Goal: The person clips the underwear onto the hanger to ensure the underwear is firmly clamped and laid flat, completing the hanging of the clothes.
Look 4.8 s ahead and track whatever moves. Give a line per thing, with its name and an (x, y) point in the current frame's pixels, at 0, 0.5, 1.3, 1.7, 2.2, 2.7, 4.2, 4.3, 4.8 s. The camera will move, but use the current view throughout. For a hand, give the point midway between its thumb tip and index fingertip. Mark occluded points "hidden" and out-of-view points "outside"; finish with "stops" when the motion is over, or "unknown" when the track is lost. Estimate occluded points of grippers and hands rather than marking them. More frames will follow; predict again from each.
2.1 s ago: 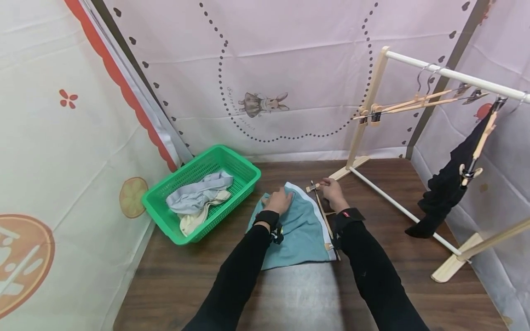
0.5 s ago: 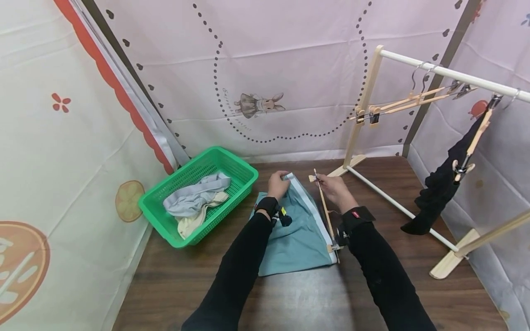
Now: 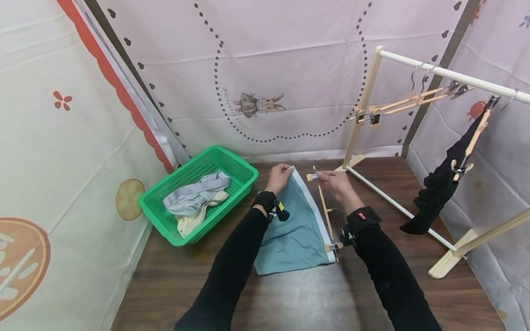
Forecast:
teal boxer briefs: (294, 230) (293, 229) (295, 229) (295, 229) (295, 227) (295, 229) (290, 214) (290, 214) (290, 219)
wooden clip hanger: (325, 211) (324, 210) (321, 209) (321, 209) (321, 208) (323, 217) (330, 224) stops
left hand: (282, 168) (280, 162) (287, 158) (287, 156) (287, 155) (282, 161) (305, 212) (310, 217) (319, 220)
right hand: (306, 173) (304, 172) (300, 171) (299, 171) (300, 171) (305, 179) (337, 218) (348, 226) (444, 247)

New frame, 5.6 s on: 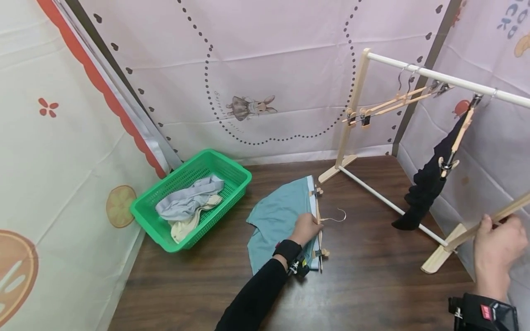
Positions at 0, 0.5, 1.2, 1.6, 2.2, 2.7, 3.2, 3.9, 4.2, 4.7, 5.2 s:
teal boxer briefs: (283, 219) (281, 217) (312, 230) (339, 215) (378, 183) (403, 179) (424, 167) stops
wooden clip hanger: (318, 221) (315, 215) (330, 195) (345, 188) (386, 150) (430, 123) (451, 117) (444, 127) stops
left hand: (308, 226) (306, 217) (321, 198) (334, 189) (373, 155) (416, 130) (441, 120) (433, 128) (423, 127) (336, 195) (273, 230)

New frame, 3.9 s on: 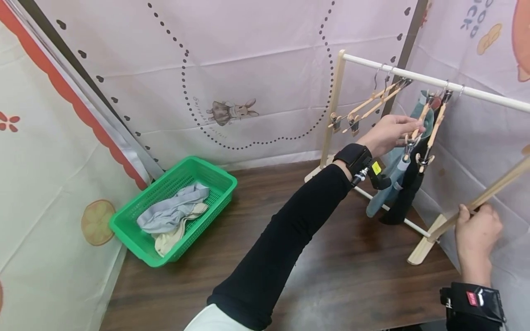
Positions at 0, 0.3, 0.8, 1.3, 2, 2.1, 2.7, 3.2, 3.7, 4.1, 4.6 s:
left hand: (408, 126) (399, 125) (322, 195) (261, 234) (156, 267) (150, 268) (132, 262) (137, 252) stops
right hand: (456, 206) (456, 205) (456, 207) (457, 211) (371, 232) (354, 231) (292, 231) (249, 229) (203, 225) (176, 222) (159, 228)

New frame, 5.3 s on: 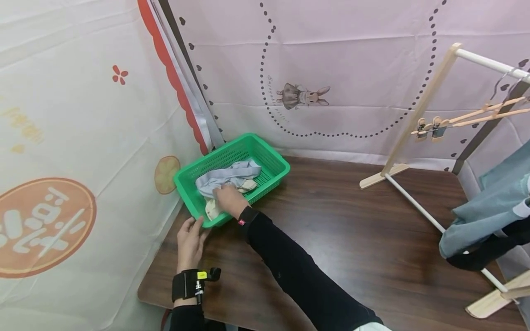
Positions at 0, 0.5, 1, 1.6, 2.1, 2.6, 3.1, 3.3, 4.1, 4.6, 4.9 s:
pale gray-blue boxer briefs: (225, 177) (226, 178) (227, 178) (236, 172) (274, 180) (311, 208) (321, 221) (320, 220) (328, 223) (322, 222) (322, 220)
left hand: (192, 214) (191, 213) (192, 213) (192, 214) (191, 213) (194, 212) (187, 208) (213, 198) (289, 208) (266, 180) (257, 170)
right hand: (208, 196) (208, 195) (212, 191) (236, 165) (285, 166) (338, 212) (355, 219) (352, 219) (351, 228) (357, 231) (369, 229)

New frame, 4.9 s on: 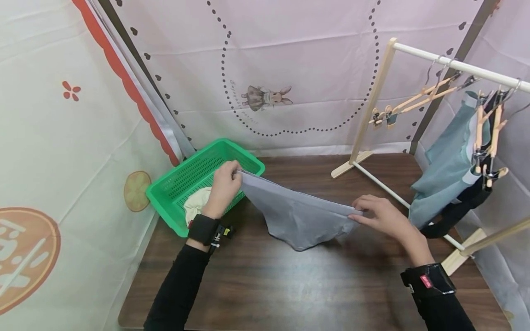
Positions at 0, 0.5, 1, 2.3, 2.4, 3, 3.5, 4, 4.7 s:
pale gray-blue boxer briefs: (298, 214) (306, 217) (306, 232) (305, 210) (304, 200) (312, 194) (278, 188) (293, 214) (286, 210)
left hand: (230, 174) (237, 187) (267, 218) (249, 163) (245, 156) (233, 153) (273, 117) (288, 191) (279, 202)
right hand: (341, 216) (344, 207) (330, 222) (346, 215) (353, 208) (371, 181) (304, 225) (300, 244) (298, 244)

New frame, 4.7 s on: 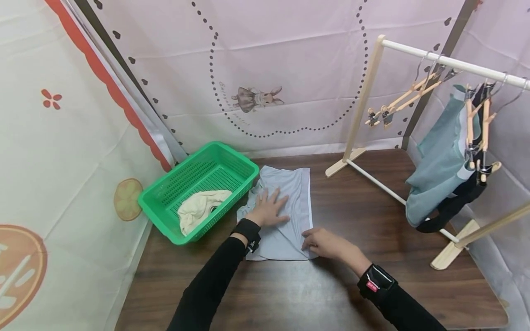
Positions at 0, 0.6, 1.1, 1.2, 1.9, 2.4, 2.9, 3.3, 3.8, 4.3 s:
wooden clip hanger: (416, 97) (416, 97) (416, 97) (416, 97) (416, 97) (416, 97) (416, 97) (421, 96) (426, 92) (396, 142)
left hand: (275, 204) (280, 211) (287, 230) (289, 225) (302, 179) (336, 165) (377, 133) (392, 115) (391, 109) (367, 157)
right hand: (295, 246) (295, 242) (334, 243) (354, 241) (519, 205) stops

